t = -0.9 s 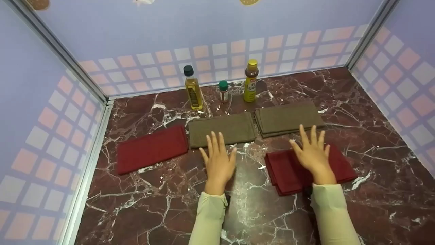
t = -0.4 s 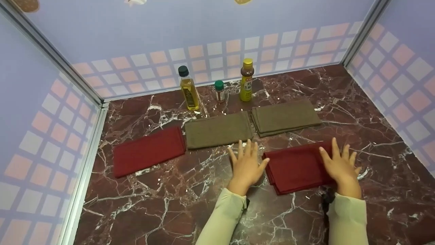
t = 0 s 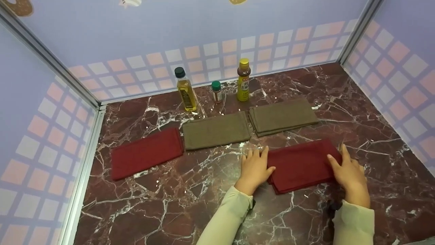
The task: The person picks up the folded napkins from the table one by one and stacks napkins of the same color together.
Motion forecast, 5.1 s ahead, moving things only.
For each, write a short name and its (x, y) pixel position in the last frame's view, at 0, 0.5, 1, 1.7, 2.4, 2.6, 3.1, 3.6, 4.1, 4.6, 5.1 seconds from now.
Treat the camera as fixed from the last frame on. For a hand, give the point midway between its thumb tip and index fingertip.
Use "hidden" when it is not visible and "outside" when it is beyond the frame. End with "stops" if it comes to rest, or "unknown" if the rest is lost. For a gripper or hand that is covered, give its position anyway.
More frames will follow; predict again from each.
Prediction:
folded red napkin: (302, 166) (301, 170) (287, 172) (239, 165) (196, 165) (183, 165) (162, 167) (147, 162) (144, 153) stops
left hand: (268, 154) (265, 162) (251, 162) (204, 159) (160, 165) (146, 167) (126, 171) (111, 165) (106, 149) (108, 150) (108, 152)
right hand: (333, 146) (331, 150) (319, 150) (268, 152) (223, 153) (211, 154) (192, 157) (177, 151) (174, 149) (174, 154) (176, 155)

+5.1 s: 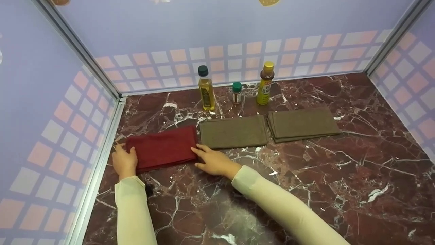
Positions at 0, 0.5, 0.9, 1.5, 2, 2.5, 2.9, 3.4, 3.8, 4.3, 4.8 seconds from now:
folded olive-green napkin: (234, 133) (234, 133) (234, 133) (234, 133) (234, 133) (233, 133) (234, 132) (247, 128) (266, 124) (286, 122) (302, 122)
left hand: (125, 144) (133, 138) (176, 135) (204, 134) (205, 134) (208, 138) (210, 140) (226, 136) (243, 133) (263, 130) (277, 131)
right hand: (191, 153) (219, 136) (245, 128) (254, 132) (252, 134) (252, 132) (256, 126) (273, 121) (289, 120) (311, 115) (324, 118)

